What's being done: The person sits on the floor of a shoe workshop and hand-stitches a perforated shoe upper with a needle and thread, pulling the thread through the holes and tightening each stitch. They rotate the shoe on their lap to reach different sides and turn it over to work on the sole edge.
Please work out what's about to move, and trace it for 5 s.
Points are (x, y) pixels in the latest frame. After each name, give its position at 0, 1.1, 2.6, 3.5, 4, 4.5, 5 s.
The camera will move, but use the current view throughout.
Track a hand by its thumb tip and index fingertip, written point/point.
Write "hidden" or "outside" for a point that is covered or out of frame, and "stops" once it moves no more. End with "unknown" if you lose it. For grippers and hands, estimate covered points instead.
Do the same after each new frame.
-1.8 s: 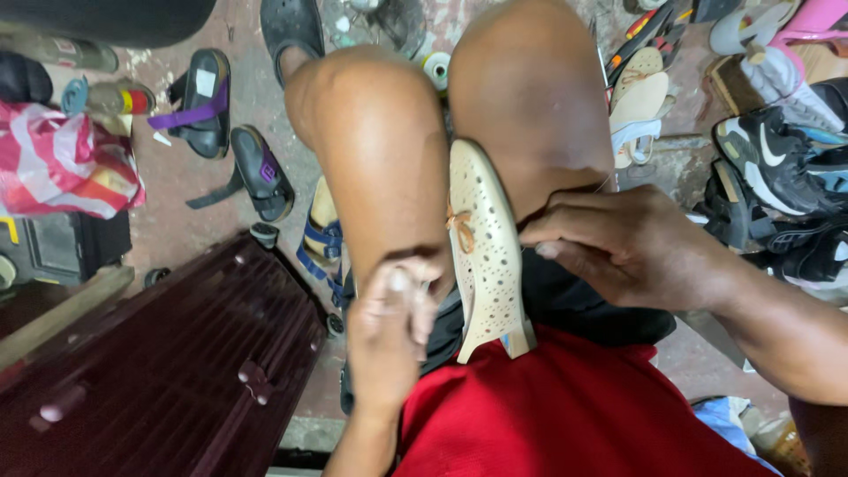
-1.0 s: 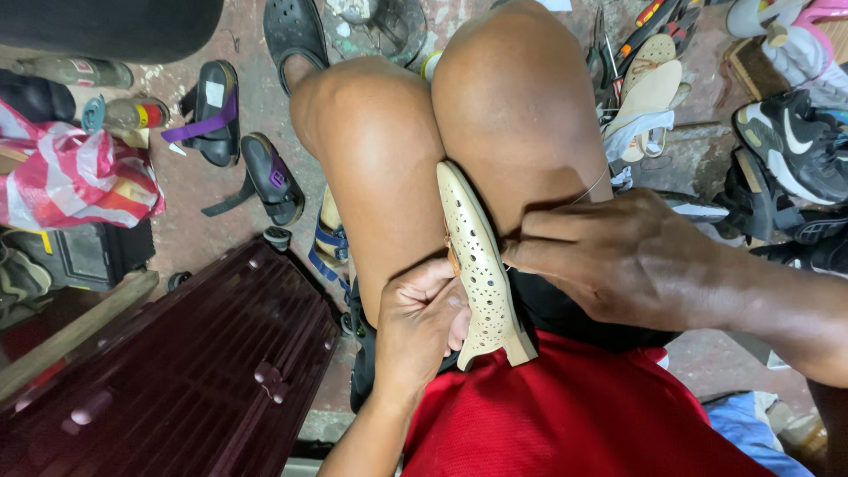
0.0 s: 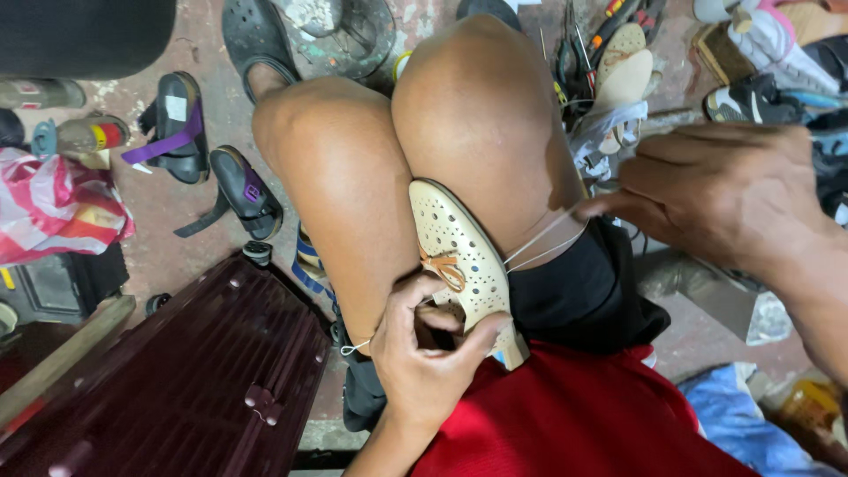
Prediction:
cream perforated slingback shoe: (466, 269) (459, 268) (452, 284) (459, 280) stops
wooden-handled stitching awl: hidden (600, 307) (524, 286) (535, 292) (565, 260) (607, 216) (549, 204)
white stitching thread: (541, 241) (530, 318) (497, 282) (507, 279) (478, 277) (515, 273) (500, 272)
left hand: (502, 318)/(437, 281) (538, 330)/(529, 256) (430, 317)/(410, 341) (434, 300)/(415, 292) (399, 311)/(390, 343) (444, 291)/(413, 307) (437, 291)/(401, 312)
right hand: (579, 215)/(640, 200) (568, 327)/(556, 306) (487, 345)/(490, 249) (521, 345)/(523, 213) (471, 322)/(487, 257) (558, 253)/(571, 269) (523, 228)/(542, 253)

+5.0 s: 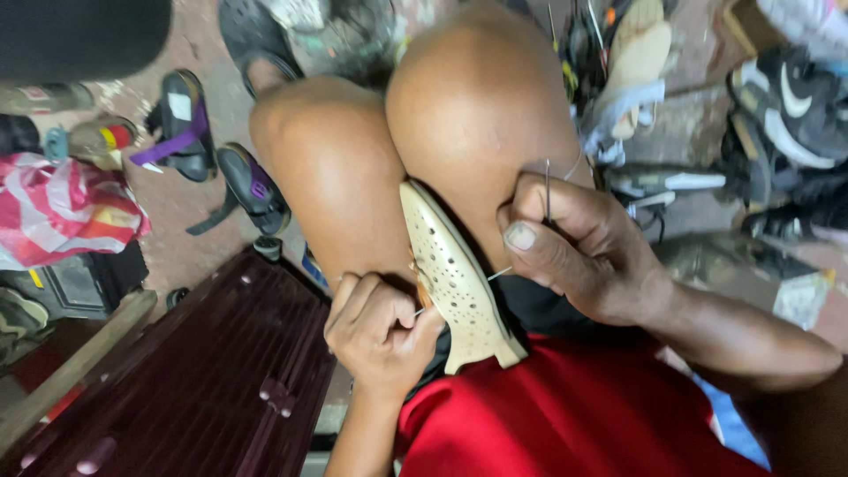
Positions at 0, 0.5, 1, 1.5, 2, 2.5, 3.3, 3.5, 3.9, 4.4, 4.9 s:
cream perforated slingback shoe: (453, 278) (430, 274) (434, 325) (435, 321) (450, 295) (438, 282) (461, 280) (461, 280) (457, 284) (456, 290) (451, 294)
wooden-handled stitching awl: (547, 205) (492, 272) (441, 332) (443, 325) (486, 284) (458, 278) (547, 264) (546, 261) (550, 267) hidden hidden
white stitching thread: (500, 274) (509, 257) (493, 257) (498, 248) (512, 225) (520, 203) (387, 330) (388, 331) (401, 340) (541, 187) (539, 187)
left hand: (437, 292)/(401, 315) (460, 336)/(438, 308) (408, 380)/(425, 317) (428, 375)/(433, 328) (473, 342)/(457, 316) (460, 340)/(450, 318) (273, 344)/(273, 342) (349, 349)/(326, 328) (373, 361)/(373, 352) (433, 298)/(452, 279) (440, 296)/(456, 295)
right hand: (520, 232)/(541, 256) (598, 218)/(551, 201) (493, 343)/(449, 331) (499, 337)/(452, 320) (530, 288)/(484, 276) (483, 286)/(462, 276) (517, 280)/(507, 271) (520, 273)/(510, 261) (516, 276)/(496, 268) (514, 285)/(485, 270) (508, 284)/(477, 274)

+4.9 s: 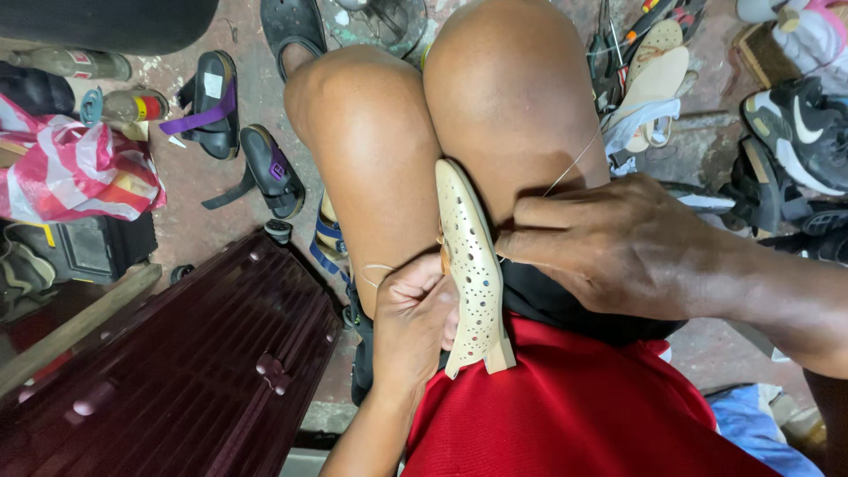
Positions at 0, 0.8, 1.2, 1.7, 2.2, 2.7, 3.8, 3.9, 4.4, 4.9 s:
cream perforated slingback shoe: (472, 268) (487, 265) (480, 260) (482, 237) (467, 224) (450, 228) (453, 262) (456, 257) (467, 264) (465, 261)
wooden-handled stitching awl: hidden (535, 239) (549, 252) (578, 277) (571, 283) hidden (527, 256) (525, 249) hidden hidden
white stitching thread: (570, 167) (532, 238) (548, 240) (553, 259) (512, 279) (541, 238) (496, 261) (416, 291) (507, 262) (514, 250)
left hand: (459, 273)/(475, 273) (445, 281)/(454, 267) (466, 294)/(443, 264) (508, 293)/(509, 263) (536, 303)/(526, 212) (524, 318)/(480, 219) (416, 303)/(393, 339) (378, 313)/(369, 336) (400, 287)/(375, 259) (413, 273)/(409, 290)
right hand: (532, 258)/(502, 246) (558, 237)/(622, 224) (588, 255)/(664, 230) (551, 338)/(547, 243) (540, 301)/(538, 279) (762, 125)/(763, 95) (474, 297)/(490, 209) (472, 289)/(486, 206) (501, 318)/(523, 188) (478, 312)/(496, 204)

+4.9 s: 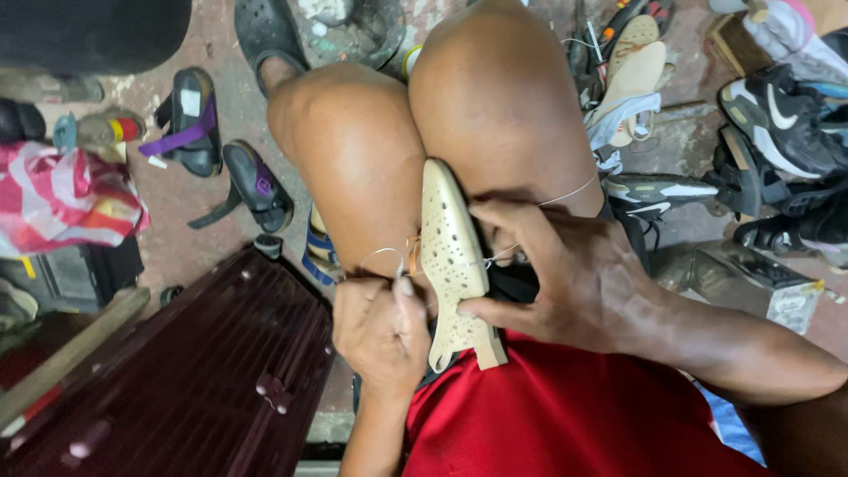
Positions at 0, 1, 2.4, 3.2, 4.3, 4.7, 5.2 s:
cream perforated slingback shoe: (456, 265) (457, 270) (442, 312) (452, 285) (474, 282) (497, 274) (514, 264)
wooden-handled stitching awl: hidden (547, 201) (452, 301) (491, 265) (576, 256) (601, 242) (619, 245)
white stitching thread: (504, 252) (499, 260) (525, 211) (527, 203) (422, 297) (588, 179) (607, 184)
left hand: (406, 280)/(403, 297) (438, 269)/(409, 303) (416, 369)/(437, 285) (474, 333)/(462, 304) (266, 332)/(275, 340) (473, 306)/(453, 271) (438, 304)/(435, 299)
right hand: (472, 315)/(483, 208) (517, 224)/(536, 244) (505, 313)/(461, 295) (528, 270)/(492, 257) (537, 266)/(522, 253) (568, 243)/(550, 234) (587, 243)/(571, 233)

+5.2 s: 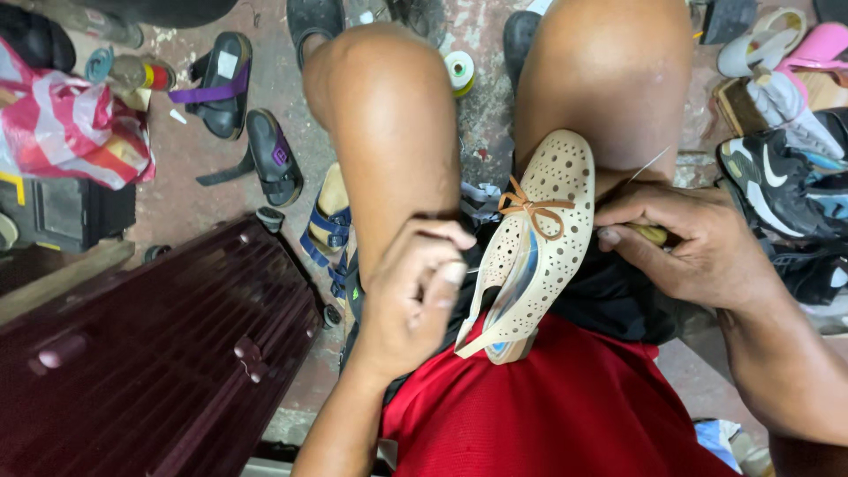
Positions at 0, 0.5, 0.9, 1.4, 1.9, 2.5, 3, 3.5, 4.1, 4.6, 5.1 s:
cream perforated slingback shoe: (537, 245) (533, 246) (530, 246) (517, 253) (502, 257) (501, 256) (486, 252) (492, 247) (521, 188) (507, 181) (492, 183)
wooden-handled stitching awl: (644, 235) (642, 232) (636, 231) (623, 239) (547, 236) (543, 242) hidden hidden (613, 241) (620, 259) hidden
white stitching thread: (647, 166) (642, 163) (636, 162) (631, 166) (622, 158) (612, 167) (597, 163) (566, 217) (569, 230) (548, 259) (564, 221)
left hand: (464, 263)/(463, 257) (495, 245)/(481, 232) (506, 249)/(505, 234) (471, 263)/(489, 263) (482, 256)/(499, 240) (483, 265)/(499, 245) (468, 261)/(482, 250) (450, 269)/(448, 247) (556, 243)/(567, 209) (559, 274)/(577, 170) (538, 286)/(532, 169)
right hand: (612, 231)/(599, 219) (608, 231)/(595, 216) (601, 234)/(588, 217) (583, 248)/(567, 230) (573, 246)/(546, 227) (565, 247)/(548, 231) (535, 240)/(571, 223) (610, 205)/(666, 201) (572, 296)/(571, 214) (579, 274)/(577, 260) (747, 139)/(753, 93)

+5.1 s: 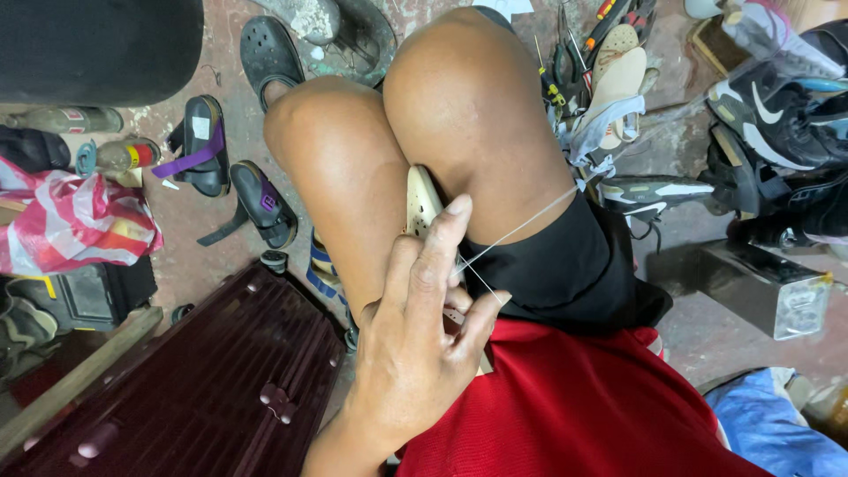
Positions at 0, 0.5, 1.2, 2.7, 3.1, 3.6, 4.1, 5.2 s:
cream perforated slingback shoe: (425, 219) (429, 208) (444, 256) (440, 261) (440, 265) (444, 263) (444, 254) (435, 305)
wooden-handled stitching awl: hidden hidden (526, 225) hidden (567, 167) (504, 208) (509, 182) (444, 274)
white stitching thread: (519, 228) (484, 271) (503, 219) (473, 250) (506, 231) (534, 149) (530, 134) (509, 193)
left hand: (497, 303)/(453, 203) (481, 290)/(448, 213) (404, 282)/(397, 279) (403, 293)/(388, 299) (416, 281)/(400, 283) (427, 277)/(388, 304) (477, 317)/(430, 271) (414, 356)/(432, 274)
right hand: (695, 102)/(691, 54) (522, 254)/(489, 207) (477, 279)/(482, 184) (468, 292)/(490, 248) (538, 184)/(553, 212) (467, 231)/(494, 233) (479, 199)/(486, 218) (496, 284)/(449, 263)

